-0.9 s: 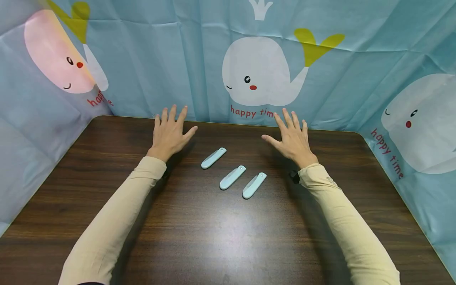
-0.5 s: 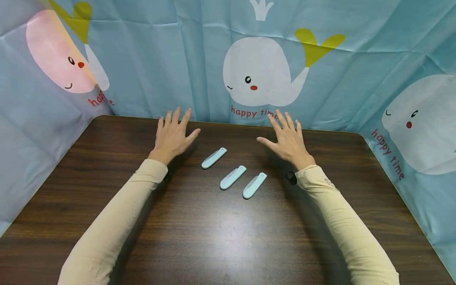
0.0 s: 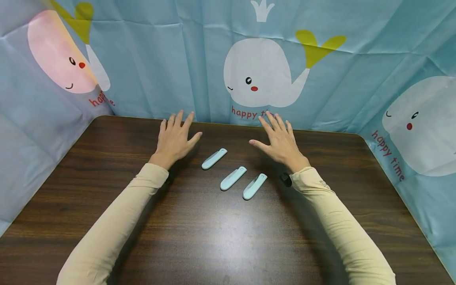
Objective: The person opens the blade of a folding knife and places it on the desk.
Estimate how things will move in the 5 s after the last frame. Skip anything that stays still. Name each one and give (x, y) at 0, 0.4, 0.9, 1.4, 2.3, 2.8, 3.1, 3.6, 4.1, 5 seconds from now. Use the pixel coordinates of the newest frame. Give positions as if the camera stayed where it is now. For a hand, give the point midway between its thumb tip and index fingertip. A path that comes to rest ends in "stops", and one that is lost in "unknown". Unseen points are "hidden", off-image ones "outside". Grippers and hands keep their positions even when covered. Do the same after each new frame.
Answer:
left hand: (192, 122) (193, 125) (196, 130) (197, 135) (204, 145) (205, 152) (204, 158) (203, 166) stops

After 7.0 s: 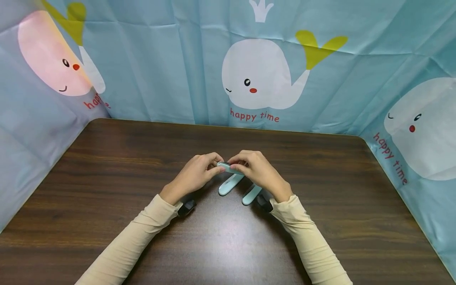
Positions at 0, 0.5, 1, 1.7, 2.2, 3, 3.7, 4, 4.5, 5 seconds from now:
light blue folding knife: (227, 168) (229, 168) (230, 168) (230, 169) (228, 169) (227, 166) (228, 168) (227, 169) (226, 166) (223, 158)
left hand: (220, 168) (219, 169) (216, 168) (217, 168) (220, 171) (216, 168) (217, 170) (218, 171) (215, 168) (212, 159)
right hand: (224, 166) (226, 164) (228, 159) (226, 161) (225, 161) (232, 156) (229, 158) (228, 158) (234, 155) (243, 149)

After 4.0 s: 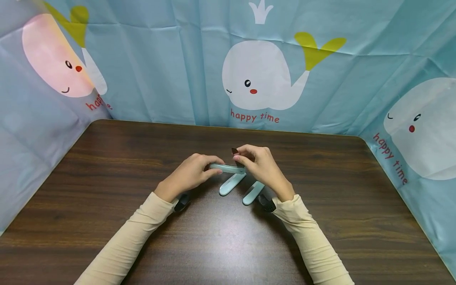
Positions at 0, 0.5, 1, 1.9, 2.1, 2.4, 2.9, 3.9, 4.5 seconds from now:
light blue folding knife: (228, 169) (226, 166) (224, 158) (223, 164) (223, 164) (223, 165) (223, 163) (221, 150) (221, 151)
left hand: (219, 171) (216, 168) (212, 159) (215, 165) (216, 166) (216, 168) (216, 168) (214, 154) (214, 155)
right hand: (229, 158) (234, 155) (243, 149) (238, 154) (237, 155) (236, 156) (237, 155) (246, 146) (249, 140)

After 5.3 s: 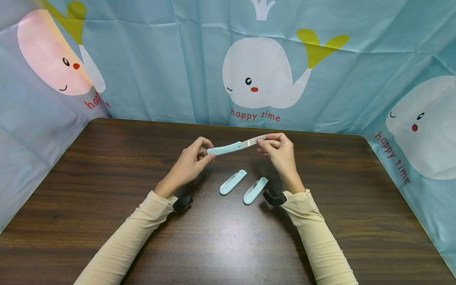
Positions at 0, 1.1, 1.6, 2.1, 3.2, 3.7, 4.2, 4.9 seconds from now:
left hand: (208, 152) (208, 152) (206, 155) (204, 156) (209, 160) (218, 171) (222, 190) (218, 187)
right hand: (258, 139) (252, 144) (248, 151) (248, 153) (242, 158) (237, 168) (236, 176) (236, 180)

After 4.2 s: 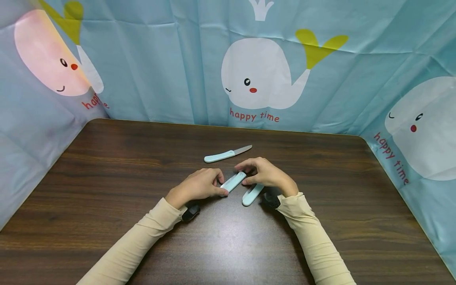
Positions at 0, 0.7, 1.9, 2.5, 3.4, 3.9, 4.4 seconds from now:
light blue folding knife: (233, 182) (231, 182) (230, 165) (228, 167) (229, 164) (231, 170) (230, 166)
left hand: (220, 191) (217, 188) (217, 168) (220, 169) (218, 165) (220, 168) (216, 166)
right hand: (234, 177) (234, 181) (233, 166) (227, 167) (227, 161) (223, 165) (235, 154)

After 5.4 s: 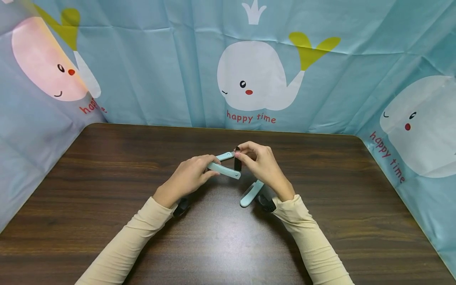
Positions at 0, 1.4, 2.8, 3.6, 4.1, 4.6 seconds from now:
light blue folding knife: (226, 171) (218, 151) (218, 153) (226, 158) (224, 166) (225, 170)
left hand: (215, 171) (206, 154) (209, 157) (214, 162) (212, 173) (209, 176)
right hand: (231, 153) (250, 145) (245, 152) (249, 145) (249, 151) (249, 155)

